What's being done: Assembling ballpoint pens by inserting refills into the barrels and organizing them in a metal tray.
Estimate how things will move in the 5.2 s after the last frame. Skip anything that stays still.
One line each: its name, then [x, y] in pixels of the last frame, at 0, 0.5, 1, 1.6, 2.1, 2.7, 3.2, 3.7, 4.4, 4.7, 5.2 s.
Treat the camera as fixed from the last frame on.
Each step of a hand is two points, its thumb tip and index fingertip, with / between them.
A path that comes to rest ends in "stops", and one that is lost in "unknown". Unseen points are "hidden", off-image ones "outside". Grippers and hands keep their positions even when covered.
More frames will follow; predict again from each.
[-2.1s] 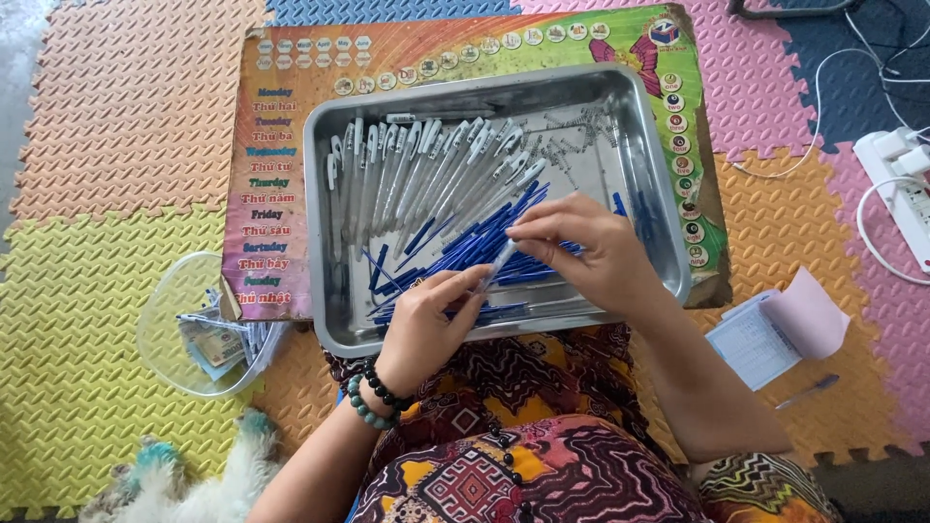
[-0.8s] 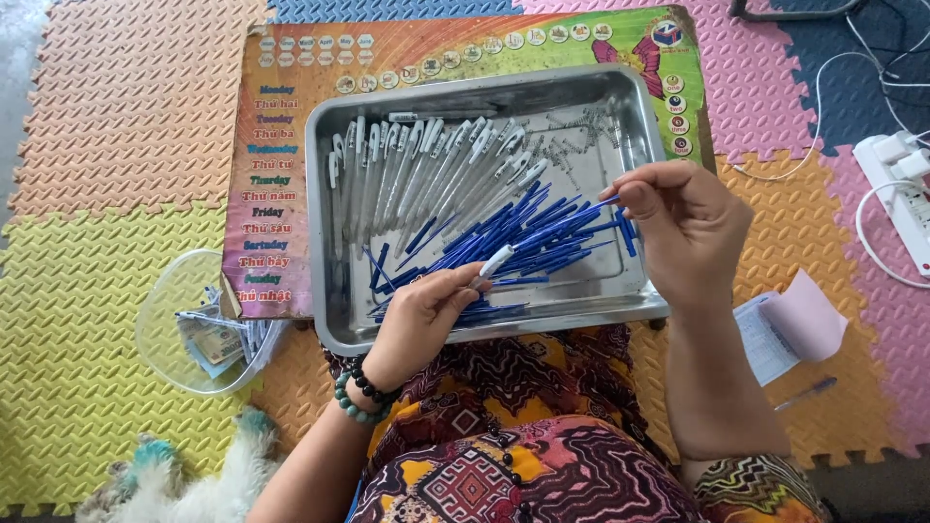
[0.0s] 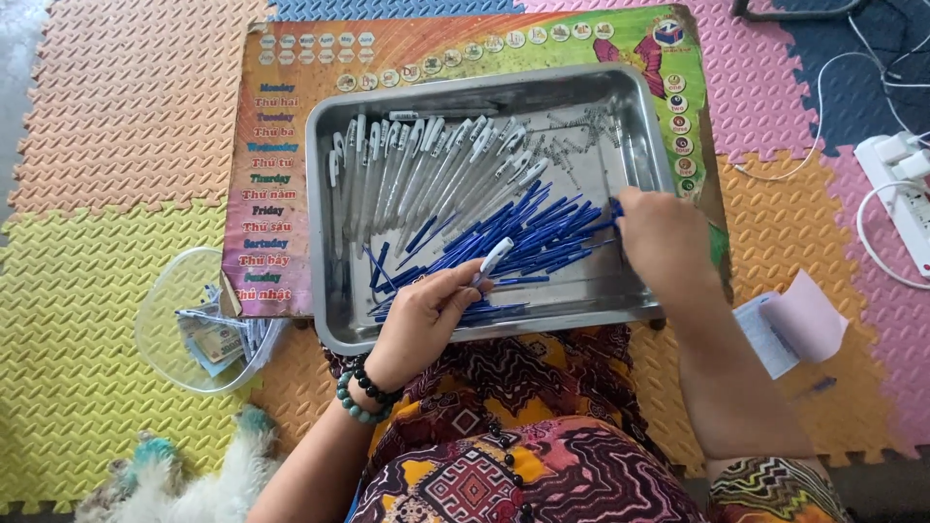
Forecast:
clear pen barrel with white clip: [485, 269] [491, 266] [496, 270] [489, 265] [490, 263] [491, 266] [490, 267] [419, 237] hidden hidden hidden
short blue pen plunger: [619, 221] [530, 224] [535, 234] [521, 221] [513, 225] [515, 231] [516, 234] hidden hidden hidden hidden
left hand: [475, 291]/[488, 255] [476, 293]/[488, 254] [479, 294]/[494, 259] [475, 296]/[487, 256] [473, 296]/[485, 257] [471, 298]/[486, 261] [470, 300]/[486, 263] [427, 285]/[430, 254] [276, 248]/[266, 217] [403, 239]/[408, 236] [486, 213]/[492, 219]
right hand: [625, 225]/[630, 220] [554, 222]/[541, 216] [536, 231]/[525, 223] [527, 211]/[528, 195] [524, 227]/[517, 216] [521, 231]/[514, 224] [520, 236]/[517, 229] [571, 177]/[570, 168] [579, 184]/[586, 190] [579, 187]/[586, 186] [577, 184]/[580, 178]

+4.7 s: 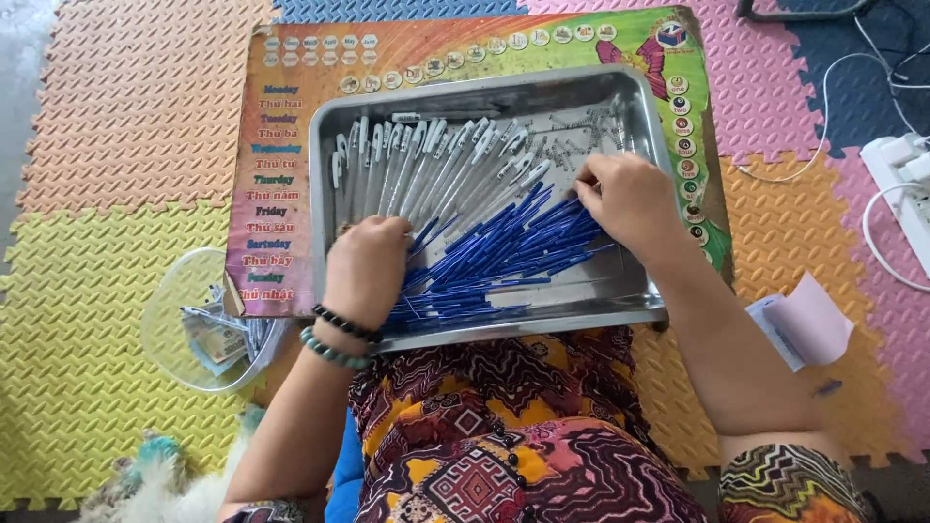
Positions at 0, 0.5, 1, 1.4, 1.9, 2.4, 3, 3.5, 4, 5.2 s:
clear pen barrel with white clip: hidden hidden [502, 186] [507, 215] [504, 235] [472, 249] [479, 255] [490, 267] stops
thin blue ink refill: hidden hidden hidden hidden hidden hidden [580, 224] [565, 187] hidden hidden
short blue pen plunger: hidden hidden hidden hidden hidden hidden hidden hidden [604, 235] [526, 208]
left hand: [404, 240]/[409, 237] [487, 213]/[493, 219] [475, 227]/[482, 225] [482, 242]/[495, 218] [482, 271]/[495, 241] [472, 288]/[472, 251] [475, 289]/[476, 251] [477, 295]/[486, 258] stops
right hand: [579, 187]/[587, 186] [577, 184]/[581, 179] [581, 154]/[583, 156] [566, 169]/[565, 168] [558, 210]/[546, 194] [599, 249]/[606, 245] [591, 230]/[588, 210] [530, 224]/[526, 211] [545, 248]/[532, 217] [526, 209]/[530, 178]

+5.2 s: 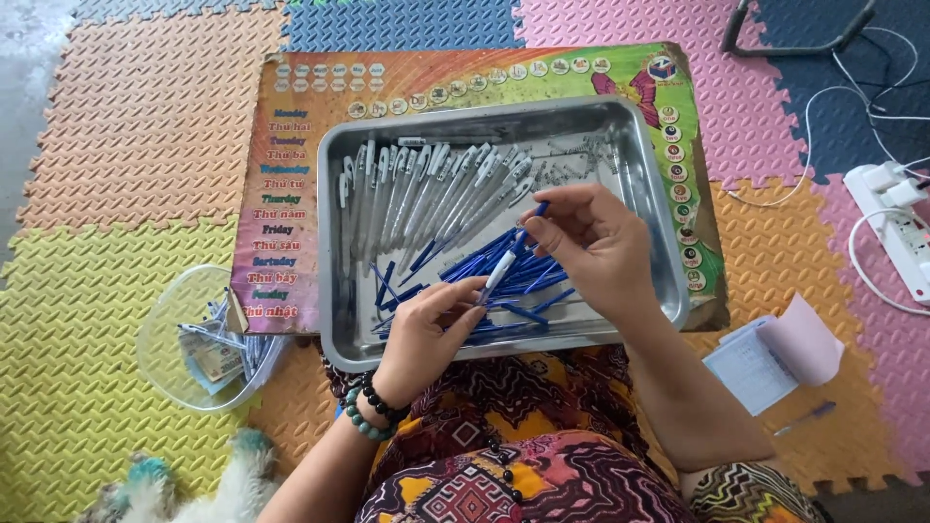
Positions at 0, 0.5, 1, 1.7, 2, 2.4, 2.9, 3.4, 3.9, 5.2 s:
clear pen barrel with white clip: [494, 279] [492, 277] [488, 271] [488, 268] [488, 270] [480, 267] [177, 295] hidden hidden hidden
clear pen barrel with white clip: hidden hidden hidden hidden hidden hidden hidden hidden [467, 189] [506, 282]
short blue pen plunger: [530, 225] [528, 231] [520, 235] [519, 241] [518, 242] [513, 234] [174, 264] hidden hidden hidden
left hand: [480, 312]/[484, 275] [475, 303]/[483, 273] [465, 297]/[477, 268] [466, 296]/[475, 270] [464, 296]/[475, 273] [454, 294]/[464, 275] [181, 320]/[181, 311] [406, 241]/[415, 226] [442, 231]/[447, 226] [492, 313]/[498, 291]
right hand: [530, 226]/[534, 197] [531, 225]/[534, 209] [534, 226]/[528, 213] [524, 242]/[518, 242] [525, 241]/[516, 245] [538, 237]/[525, 222] [552, 202]/[549, 196] [540, 215]/[550, 212] [571, 240]/[564, 227] [537, 255]/[539, 235]

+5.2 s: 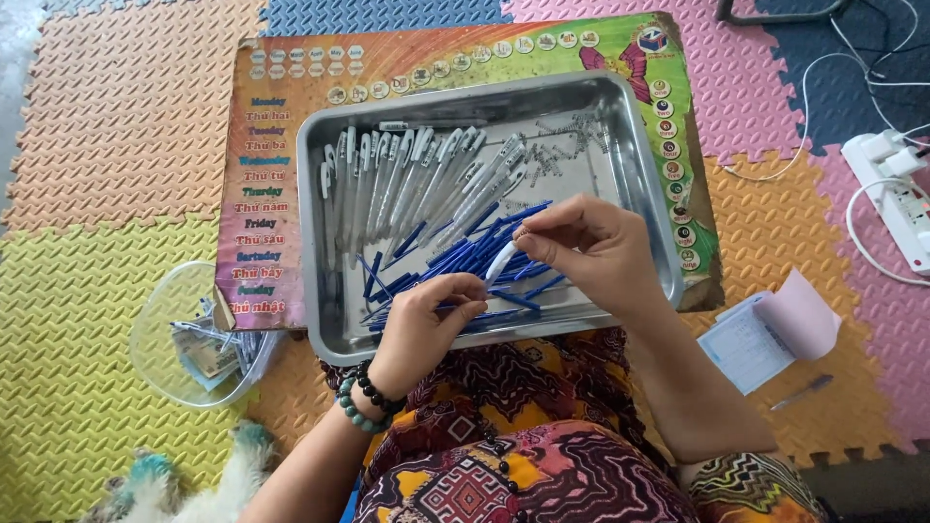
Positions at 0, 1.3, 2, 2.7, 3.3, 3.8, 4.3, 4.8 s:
short blue pen plunger: hidden [598, 237] [604, 246] [545, 214] [525, 229] [523, 230] stops
right hand: [523, 243]/[524, 223] [579, 188]/[609, 149] [602, 227]/[605, 227] [548, 211]/[558, 190] [535, 220]/[541, 206] [529, 217]/[533, 203] [524, 229]/[525, 220] [522, 239]/[525, 236]

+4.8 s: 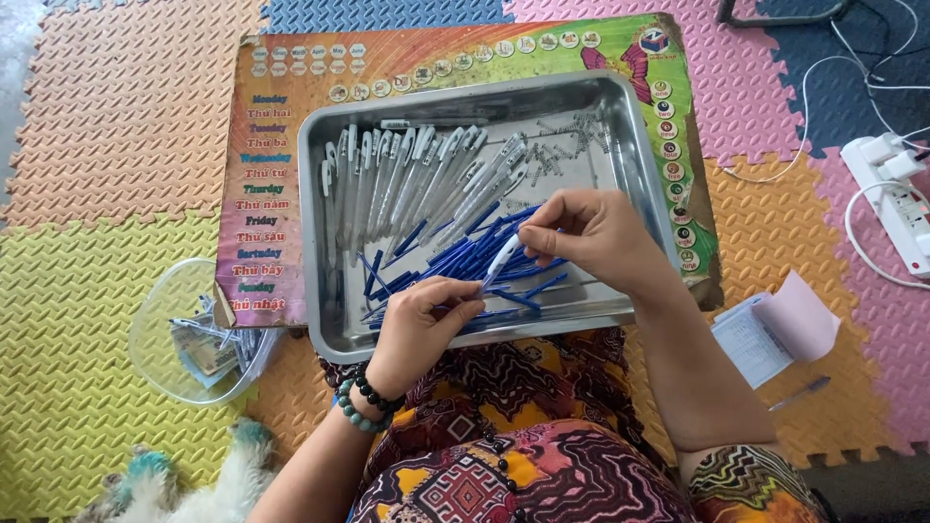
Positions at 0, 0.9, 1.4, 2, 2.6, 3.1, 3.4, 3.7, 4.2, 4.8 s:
clear pen barrel with white clip: [494, 269] [485, 265] [153, 283] hidden hidden hidden hidden hidden hidden hidden
clear pen barrel with white clip: hidden hidden hidden hidden [478, 185] [488, 254] [486, 254] [460, 243] [475, 249] [490, 262]
thin blue ink refill: hidden hidden hidden hidden hidden hidden hidden [510, 210] [554, 188] [554, 210]
short blue pen plunger: [522, 232] [515, 221] [139, 245] hidden hidden hidden hidden hidden hidden hidden
left hand: [481, 303]/[483, 283] [471, 300]/[472, 279] [179, 313]/[163, 307] [368, 218]/[376, 209] [456, 221]/[458, 214] [469, 293]/[480, 263] [467, 297]/[475, 265] [453, 292]/[455, 254] [452, 286]/[464, 249] [460, 289]/[479, 256]
right hand: [524, 237]/[527, 233] [541, 226]/[539, 222] [553, 191]/[542, 197] [529, 206]/[544, 205] [554, 183]/[545, 171] [516, 217]/[526, 200] [518, 223]/[511, 221] [541, 204]/[544, 202] [604, 167]/[598, 167] [596, 172]/[591, 176]

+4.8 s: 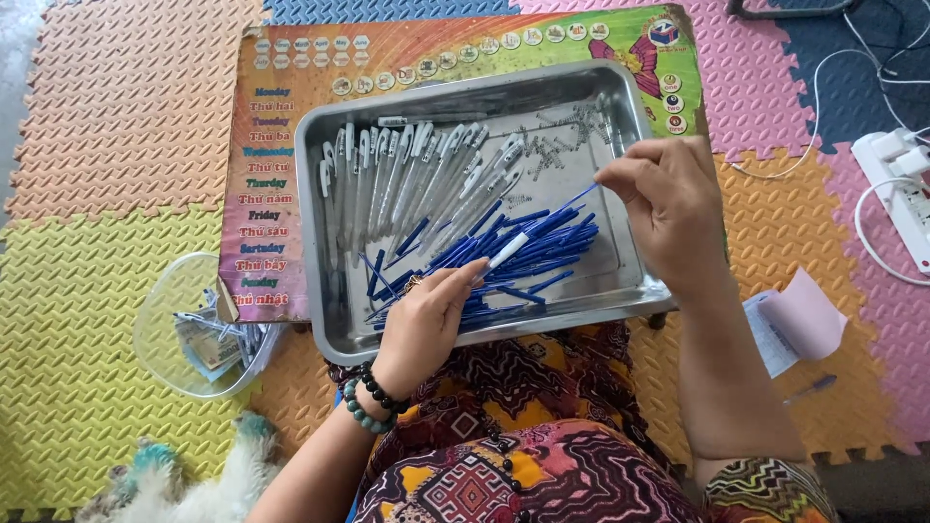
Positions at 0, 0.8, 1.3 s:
clear pen barrel with white clip: [496, 260] [481, 248] [490, 254]
short blue pen plunger: [552, 280] [540, 234] [531, 199]
right hand: [606, 170]/[601, 173] [544, 285]/[549, 277] [535, 195]/[544, 173]

